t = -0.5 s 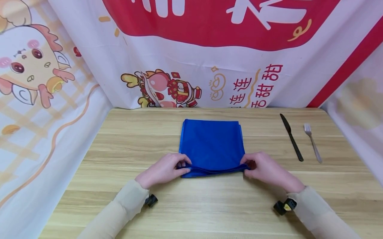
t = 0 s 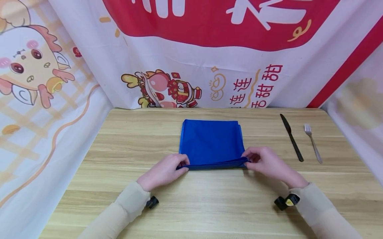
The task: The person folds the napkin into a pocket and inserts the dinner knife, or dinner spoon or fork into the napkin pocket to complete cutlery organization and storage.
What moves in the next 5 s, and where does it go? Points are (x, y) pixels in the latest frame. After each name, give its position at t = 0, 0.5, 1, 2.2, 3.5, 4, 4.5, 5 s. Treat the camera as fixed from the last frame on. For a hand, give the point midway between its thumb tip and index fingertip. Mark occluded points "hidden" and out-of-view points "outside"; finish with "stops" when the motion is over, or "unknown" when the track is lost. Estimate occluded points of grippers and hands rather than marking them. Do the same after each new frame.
left hand: (187, 168) (186, 162) (191, 174) (181, 128) (183, 158) (189, 169) (187, 170) (187, 167)
right hand: (240, 162) (240, 165) (243, 170) (251, 162) (243, 122) (240, 155) (241, 171) (241, 170)

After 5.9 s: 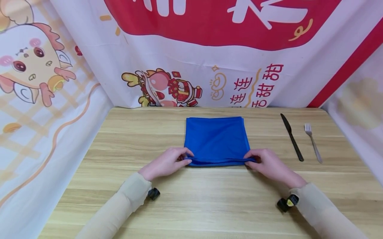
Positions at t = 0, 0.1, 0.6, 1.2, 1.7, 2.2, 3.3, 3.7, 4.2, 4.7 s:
left hand: (190, 159) (191, 162) (188, 162) (187, 145) (187, 138) (187, 141) (185, 138) (187, 147) (187, 149) (186, 126)
right hand: (241, 162) (241, 161) (245, 154) (245, 142) (240, 137) (238, 141) (241, 138) (240, 144) (240, 143) (241, 127)

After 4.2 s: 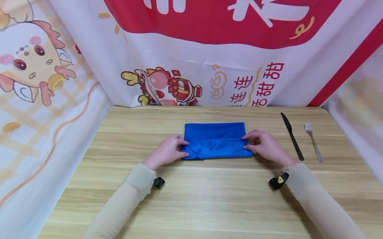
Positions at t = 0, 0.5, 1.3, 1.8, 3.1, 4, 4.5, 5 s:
blue cloth napkin: (216, 141) (216, 141) (216, 141) (216, 142) (216, 137) (217, 148) (217, 152) (220, 145)
left hand: (187, 148) (186, 125) (188, 122) (189, 126) (189, 121) (188, 148) (186, 153) (191, 149)
right hand: (240, 142) (241, 126) (235, 123) (235, 125) (234, 123) (237, 145) (235, 162) (242, 149)

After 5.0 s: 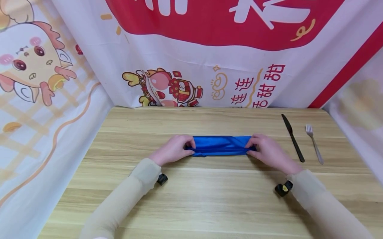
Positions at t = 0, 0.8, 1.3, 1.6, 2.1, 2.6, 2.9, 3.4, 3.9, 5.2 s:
blue cloth napkin: (220, 146) (216, 144) (227, 139) (231, 140) (232, 139) (210, 145) (211, 145) (211, 145) (212, 146) (204, 144)
left hand: (192, 150) (193, 147) (193, 144) (195, 142) (191, 141) (192, 145) (194, 146) (193, 148) (192, 149) (194, 144)
right hand: (243, 151) (224, 145) (199, 150) (199, 147) (198, 146) (203, 138) (205, 136) (204, 137) (202, 141) (202, 144)

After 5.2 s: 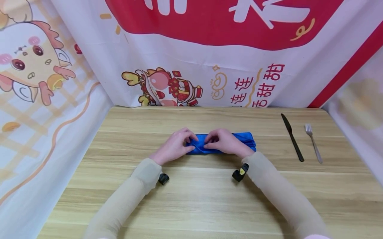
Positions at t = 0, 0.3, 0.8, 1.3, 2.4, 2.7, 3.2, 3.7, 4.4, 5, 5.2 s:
blue cloth napkin: (204, 143) (217, 144) (224, 144) (225, 145) (222, 145) (223, 146) (222, 145) (222, 140) (219, 136) (216, 149) (216, 148)
left hand: (194, 144) (194, 144) (204, 149) (203, 152) (193, 151) (193, 151) (193, 149) (192, 137) (187, 125) (187, 134) (186, 131)
right hand: (202, 144) (222, 143) (243, 145) (245, 145) (245, 154) (246, 154) (247, 152) (249, 139) (246, 127) (237, 137) (237, 137)

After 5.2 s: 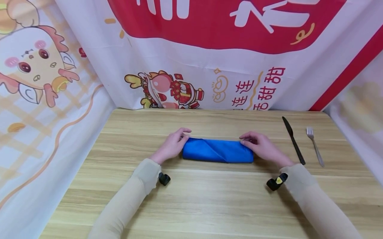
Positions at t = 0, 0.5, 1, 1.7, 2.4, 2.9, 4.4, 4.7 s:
left hand: (188, 133) (184, 149) (183, 152) (195, 155) (206, 180) (221, 190) unknown
right hand: (238, 140) (242, 142) (241, 142) (237, 154) (225, 139) (214, 137) (220, 142) (219, 141)

